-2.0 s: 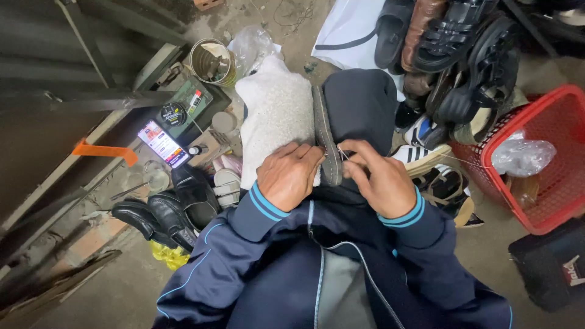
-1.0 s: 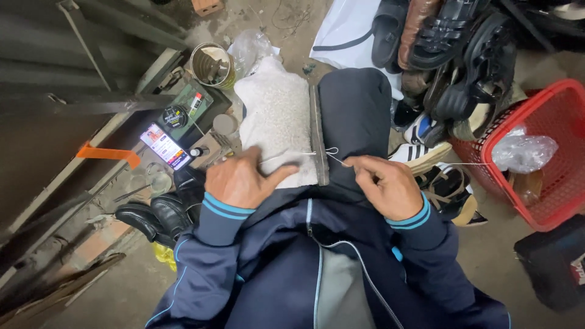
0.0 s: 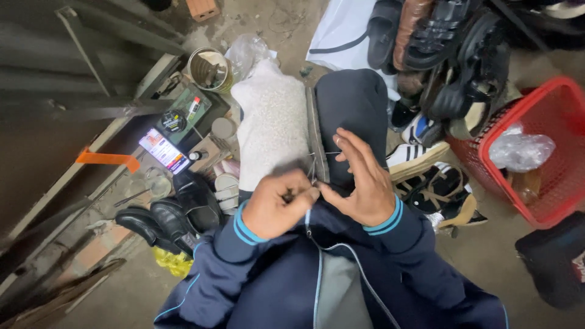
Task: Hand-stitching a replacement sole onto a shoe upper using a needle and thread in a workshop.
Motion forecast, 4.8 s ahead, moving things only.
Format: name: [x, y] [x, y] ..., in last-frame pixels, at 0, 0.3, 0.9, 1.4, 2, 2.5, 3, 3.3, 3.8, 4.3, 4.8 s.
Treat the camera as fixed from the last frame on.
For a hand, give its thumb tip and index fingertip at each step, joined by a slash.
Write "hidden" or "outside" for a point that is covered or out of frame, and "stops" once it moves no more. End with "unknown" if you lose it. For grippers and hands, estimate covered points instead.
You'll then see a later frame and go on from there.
grey stitched shoe sole: [316, 135] [321, 135] [330, 131] [331, 126] [324, 131] [319, 134] [319, 134] [319, 134] [319, 134] [320, 134] [337, 134]
stitching awl: [297, 166] [306, 167] [329, 163] [316, 164] [299, 165] [301, 163] [304, 163] [308, 163] [311, 165] [313, 171] [288, 164]
white thread: [327, 154] [321, 159] [340, 147] [347, 148] [328, 148] [353, 147] [347, 154] [342, 145] [348, 158] [323, 158] [333, 140]
left hand: [315, 192]/[308, 199] [303, 168]/[289, 186] [327, 156]/[328, 154] [350, 187]/[353, 185] [313, 161]/[308, 129] [308, 154]/[303, 144] [308, 162]/[313, 156] [310, 163]/[315, 157] [311, 163]/[319, 159] [311, 164]/[320, 161] [295, 158]/[304, 154]
right hand: [324, 181]/[337, 140] [328, 181]/[340, 155] [358, 166]/[370, 170] [359, 163]/[371, 164] [338, 172]/[352, 166] [391, 144]/[403, 133] [355, 148]/[353, 151] [351, 153]/[354, 129] [413, 159]/[407, 190] [322, 180]/[348, 181] [364, 161]/[381, 171]

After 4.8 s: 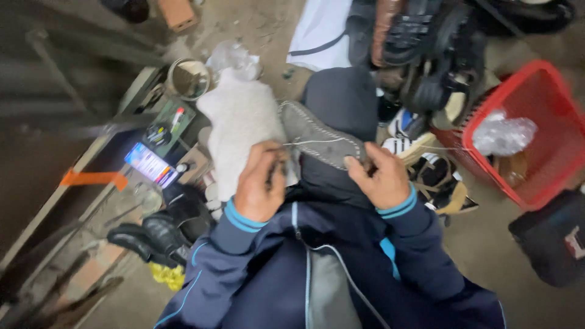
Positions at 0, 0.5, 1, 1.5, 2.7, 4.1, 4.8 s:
grey stitched shoe sole: [320, 135] [317, 134] [317, 134] [317, 134] [298, 139] stops
stitching awl: [272, 170] [323, 150] [331, 148] [332, 148] [299, 155] [290, 163] [271, 172]
white thread: [315, 142] [311, 139] [311, 139] [311, 139] [332, 140] [319, 157] [314, 165]
left hand: [279, 163]/[288, 158] [312, 168]/[325, 149] [317, 164]/[331, 151] [315, 165]/[333, 152] [295, 159]/[297, 159] [300, 166]/[286, 168] [275, 176]/[256, 190]
right hand: [349, 160]/[367, 168] [351, 158]/[368, 142] [350, 159]/[362, 144] [350, 159]/[362, 148] [354, 142]/[358, 132] [334, 165]/[328, 140] [340, 194]/[332, 194]

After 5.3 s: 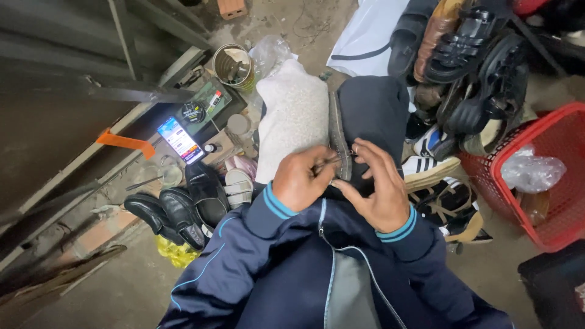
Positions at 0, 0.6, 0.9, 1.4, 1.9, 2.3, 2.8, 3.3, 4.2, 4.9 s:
grey stitched shoe sole: [338, 135] [341, 136] [347, 134] [346, 134] [337, 136] [337, 136] [344, 136] [358, 140] stops
stitching awl: [324, 164] [330, 165] [350, 160] [337, 162] [325, 163] [315, 165] [330, 169] [345, 158] [377, 150] [379, 149]
white thread: [347, 154] [342, 155] [354, 150] [352, 149] [372, 157] [359, 157] [349, 156] [369, 149] [373, 144] [373, 144]
left hand: [333, 164]/[334, 161] [329, 163]/[320, 166] [347, 152]/[348, 149] [318, 166]/[319, 168] [287, 151]/[285, 139] [318, 168]/[328, 157] [337, 167]/[348, 153] [347, 165]/[352, 151] [358, 166]/[373, 157] [361, 166]/[376, 158]
right hand: [339, 177]/[356, 146] [350, 177]/[366, 160] [360, 174]/[375, 170] [360, 175]/[374, 166] [398, 159]/[410, 144] [374, 164]/[370, 185] [345, 186]/[363, 145] [377, 174]/[400, 186] [388, 172]/[391, 158] [389, 168]/[392, 159]

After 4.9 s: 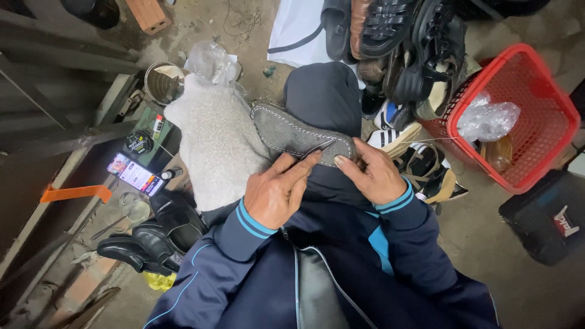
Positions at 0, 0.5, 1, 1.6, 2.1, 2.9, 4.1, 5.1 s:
grey stitched shoe sole: [302, 135] [295, 136] [286, 135] [280, 139] [280, 139] [280, 139] [286, 138] [280, 140]
stitching awl: [320, 149] [301, 154] [293, 148] [271, 150] [273, 154] [251, 168] [279, 160] hidden
white thread: [309, 150] [309, 150] [309, 150] [288, 149] [292, 146] [294, 159] [306, 153] [318, 148]
left hand: [306, 171]/[319, 158] [284, 173]/[302, 159] [271, 159]/[287, 155] [248, 162]/[270, 151] [262, 159]/[272, 154] [258, 174]/[223, 190] [275, 160]/[265, 176] [221, 168]/[219, 154]
right hand: [342, 159]/[346, 148] [319, 166]/[333, 160] [292, 168]/[308, 158] [295, 155]/[295, 153] [304, 143]/[294, 136] [314, 168]/[299, 169] [303, 168]/[312, 134] [353, 141]/[371, 159]

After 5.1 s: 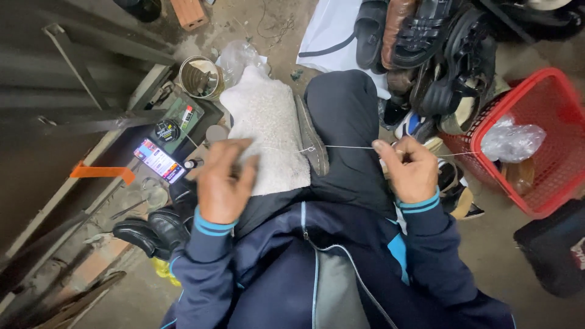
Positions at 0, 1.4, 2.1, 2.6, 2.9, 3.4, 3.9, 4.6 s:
grey stitched shoe sole: [312, 135] [312, 135] [328, 131] [327, 130] [327, 130] [315, 129] [305, 131] [305, 131]
stitching awl: hidden [307, 170] [345, 150] [352, 144] [352, 144] [317, 148] [300, 142] [303, 147]
white thread: [347, 147] [336, 174] [344, 141] [343, 141] [343, 141] [343, 141] [336, 144] [328, 147]
left hand: [253, 156]/[252, 143] [310, 163]/[316, 153] [328, 168]/[341, 157] [339, 160]/[351, 150] [337, 161]/[349, 152] [293, 159]/[316, 152] [279, 154]/[299, 145] [300, 148]/[294, 160]
right hand: [379, 145]/[396, 164] [315, 176]/[339, 177] [365, 157]/[365, 145] [360, 158]/[361, 143] [360, 157]/[362, 150] [325, 162]/[343, 174] [359, 144]/[358, 154] [342, 152]/[332, 149]

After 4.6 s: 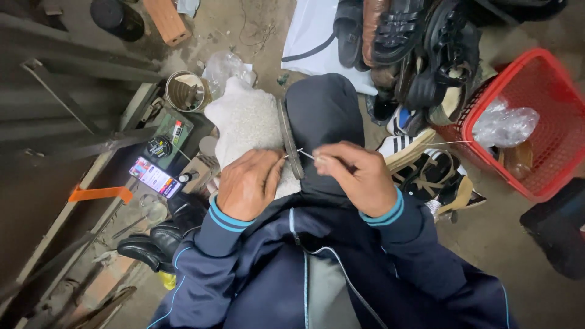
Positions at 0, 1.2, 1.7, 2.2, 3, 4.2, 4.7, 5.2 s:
grey stitched shoe sole: [290, 139] [290, 139] [290, 139] [290, 139] [290, 139] [298, 128] [303, 128] [303, 130]
stitching awl: [285, 156] [268, 168] [274, 161] [276, 159] [283, 161] [276, 158] hidden hidden
white thread: [308, 155] [315, 157] [312, 152] [315, 152] [306, 161] [314, 138] [320, 137] [350, 141]
left hand: [282, 158]/[278, 170] [281, 173]/[251, 185] [272, 163]/[264, 182] [277, 159]/[272, 166] [279, 162]/[279, 174] [304, 142]/[301, 148] [316, 151]/[306, 135] [317, 154]/[309, 140]
right hand: [324, 158]/[314, 156] [373, 241]/[368, 229] unknown

